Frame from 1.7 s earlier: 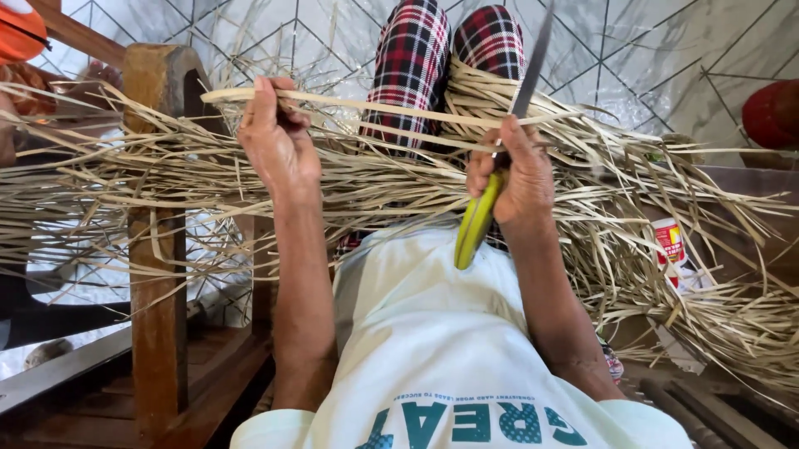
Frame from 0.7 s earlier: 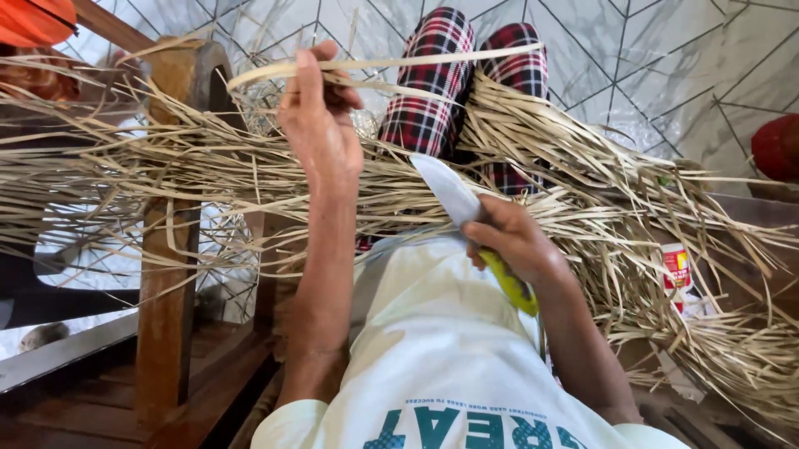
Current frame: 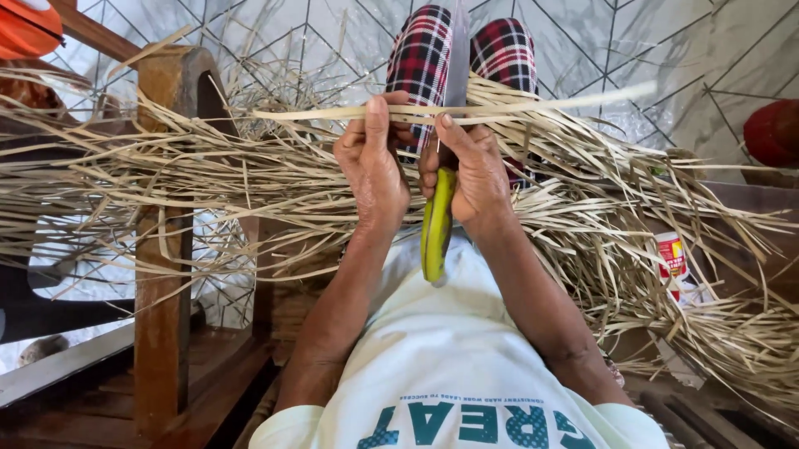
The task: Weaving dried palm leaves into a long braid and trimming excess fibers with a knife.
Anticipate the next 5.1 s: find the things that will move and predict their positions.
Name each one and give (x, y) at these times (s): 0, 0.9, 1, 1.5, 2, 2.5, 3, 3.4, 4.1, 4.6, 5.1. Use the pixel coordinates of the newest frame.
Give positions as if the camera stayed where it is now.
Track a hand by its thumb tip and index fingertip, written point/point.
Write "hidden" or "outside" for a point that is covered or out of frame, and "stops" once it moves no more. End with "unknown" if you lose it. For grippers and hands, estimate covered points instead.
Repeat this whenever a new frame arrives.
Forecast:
knife with yellow-green handle: (447, 160) (691, 252) (716, 261) (437, 235) (426, 232) stops
long pale palm strip: (443, 112) (342, 47) (359, 56) (372, 81) (424, 114) (481, 99) (458, 128) (360, 76) (366, 74) (399, 80) (499, 36)
left hand: (370, 99)/(395, 99) (238, 45)/(261, 46) (276, 36)/(300, 39) (322, 69)/(347, 68) (376, 98)/(394, 105) (312, 72)/(333, 78) (327, 76)/(341, 78) (412, 103)/(428, 99) (422, 106)/(440, 102) (364, 52)/(384, 52) (466, 45)/(452, 5)

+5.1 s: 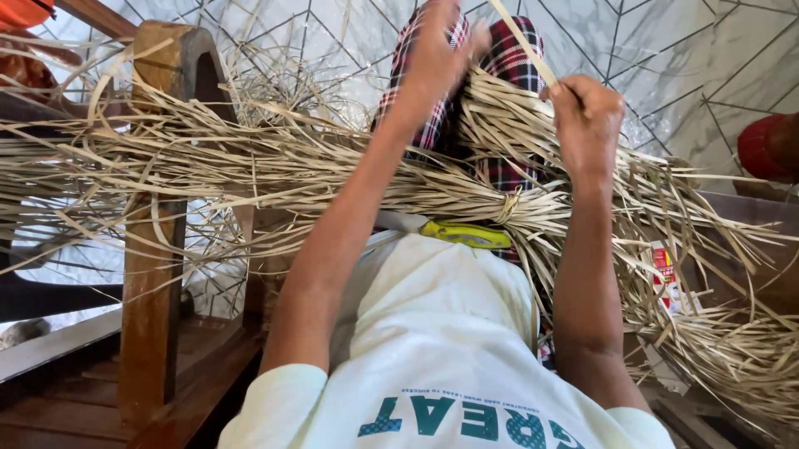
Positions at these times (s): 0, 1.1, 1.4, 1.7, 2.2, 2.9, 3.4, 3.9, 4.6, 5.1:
long pale palm strip: (514, 30) (624, 82) (642, 88) (649, 91) hidden hidden hidden hidden hidden hidden
loose bunch of pale palm strips: (624, 168) (624, 168) (624, 168) (626, 114) (638, 122) (642, 138) (659, 55) (539, 82) stops
tied bundle of dried palm leaves: (393, 185) (393, 185) (393, 185) (393, 185) (393, 185) (393, 185) (393, 185) (393, 185) (237, 204) (308, 192)
left hand: (481, 37)/outside (496, 121)/(504, 56) (499, 110)/(510, 55) (488, 82)/(509, 39) (462, 84)/(507, 37) (481, 114)/(488, 50) (512, 98)/(530, 50) (470, 91)/(495, 37) (346, 298)/(324, 311) (345, 268)/(330, 268)
right hand: (557, 89)/(548, 91) (528, 72)/(533, 84) (527, 64)/(531, 76) (510, 132)/(534, 48) (524, 102)/(536, 31) (546, 124)/(544, 38) outside (638, 115)/(659, 89) (381, 220)/(388, 196) (408, 254)/(410, 230)

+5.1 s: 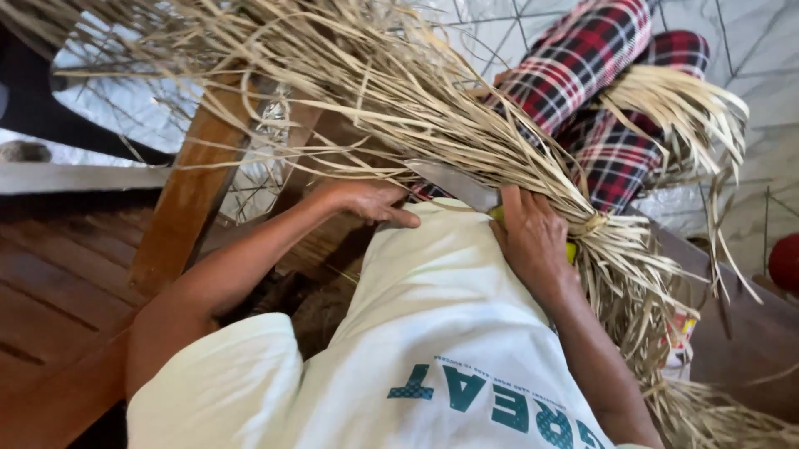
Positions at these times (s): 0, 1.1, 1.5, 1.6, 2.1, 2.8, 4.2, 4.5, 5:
knife with yellow-green handle: (497, 210) (544, 190) (521, 226) (520, 228) (519, 228) (526, 232) (622, 244) stops
tied bundle of dried palm leaves: (443, 128) (440, 121) (447, 106) (451, 102) (461, 96) (418, 82) (486, 131) (493, 136) (485, 137)
thin tan palm strip: hidden hidden hidden hidden hidden hidden (702, 142) (721, 164) (789, 182)
left hand: (415, 218)/(391, 212) (439, 184)/(436, 190) (438, 109)/(471, 62) (443, 99)/(469, 36) (483, 106)/(489, 94) (455, 49)/(450, 38) (487, 143)/(492, 109) (480, 151)/(487, 112) (462, 141)/(482, 110)
right hand: (492, 231)/(508, 209) (512, 212)/(551, 156) (525, 223)/(524, 178) (528, 229)/(523, 180) (526, 234)/(521, 182) (517, 246)/(525, 184) (658, 148)/(655, 118) (724, 141)/(668, 130) (768, 153)/(748, 151)

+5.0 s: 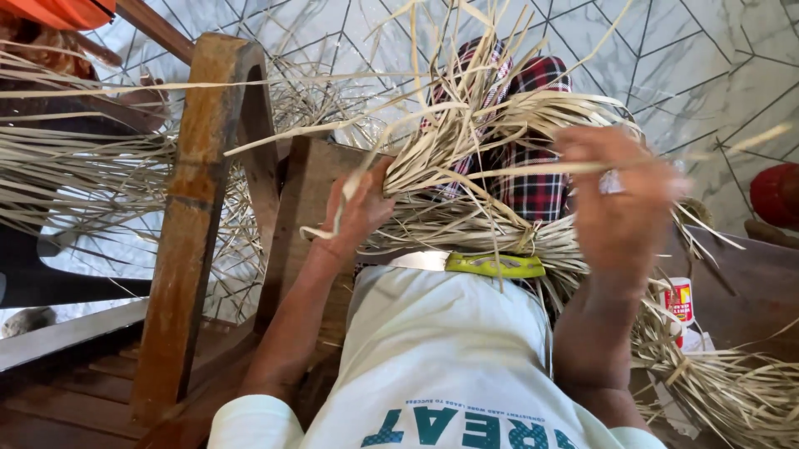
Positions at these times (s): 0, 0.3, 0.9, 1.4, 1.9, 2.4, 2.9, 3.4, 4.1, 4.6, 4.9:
tied bundle of dried palm leaves: (397, 187) (405, 204) (396, 185) (407, 205) (414, 212) (411, 218) (394, 201) (393, 200) (389, 197) (355, 201) (339, 198)
thin tan palm strip: (581, 167) hidden hidden hidden hidden hidden hidden (625, 134) (683, 173) (620, 160) (541, 164)
left hand: (385, 194)/(394, 164) (374, 187)/(398, 168) (391, 186)/(393, 181) (404, 220)/(399, 197) (401, 220)/(401, 190) (402, 223)/(400, 196) (401, 210)/(391, 188) (401, 204)/(387, 180) (395, 205)/(388, 188) (375, 173)/(351, 149) (346, 162)/(245, 140)
right hand: (553, 152)/(547, 152) (388, 166)/(401, 62) (443, 238)/(435, 251) (413, 124)/(416, 94) (421, 130)/(427, 147) (407, 29)/(427, 2) (438, 258)/(431, 263) (604, 194)/(622, 136) (759, 161)/(733, 160) (705, 148)/(699, 145) (667, 150)/(660, 149)

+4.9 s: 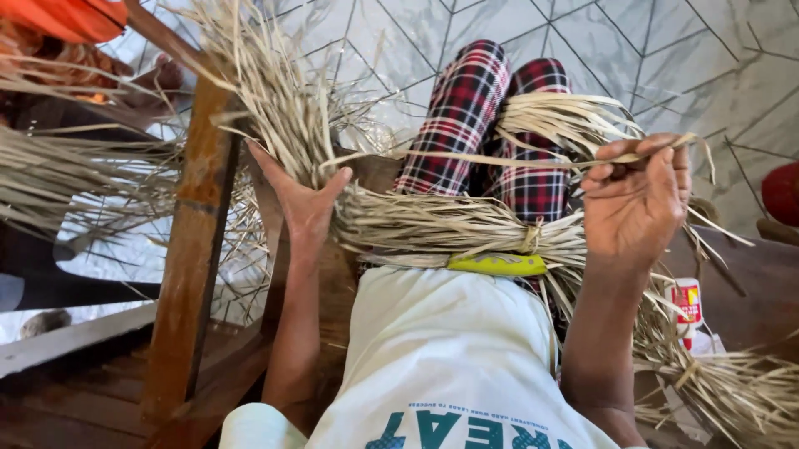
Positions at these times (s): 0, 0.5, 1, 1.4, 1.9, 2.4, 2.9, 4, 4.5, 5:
thin tan palm strip: (537, 163) (564, 179) (602, 149) hidden hidden hidden hidden hidden hidden hidden
left hand: (345, 164)/(248, 144) (354, 167)/(343, 128) (311, 148)/(306, 175) (238, 129)/(254, 130) (189, 123)/(201, 116) (274, 142)/(301, 123) (353, 175)/(381, 184) (353, 167)/(362, 148) (321, 149)/(347, 173) (288, 158)/(304, 130)
right hand: (661, 148)/(654, 148) (681, 163)/(648, 175) (727, 152)/(722, 141) (469, 229)/(472, 187) (429, 225)/(430, 184) (429, 222)/(434, 182) (433, 223)/(440, 175) (435, 217)/(442, 175) stops

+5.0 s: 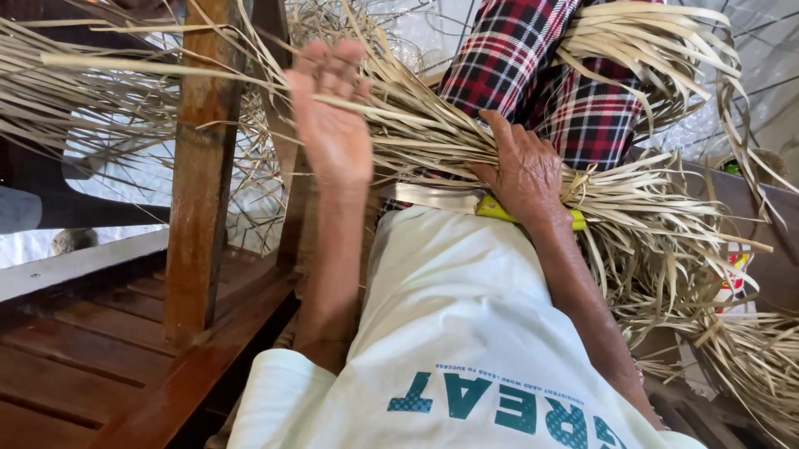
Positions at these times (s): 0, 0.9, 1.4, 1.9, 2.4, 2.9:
left hand: (298, 85)/(318, 46) (75, 76)/(93, 72) (245, 90)/(277, 52) (411, 131)/(445, 131) (85, 152)/(57, 147) (65, 109)/(75, 21)

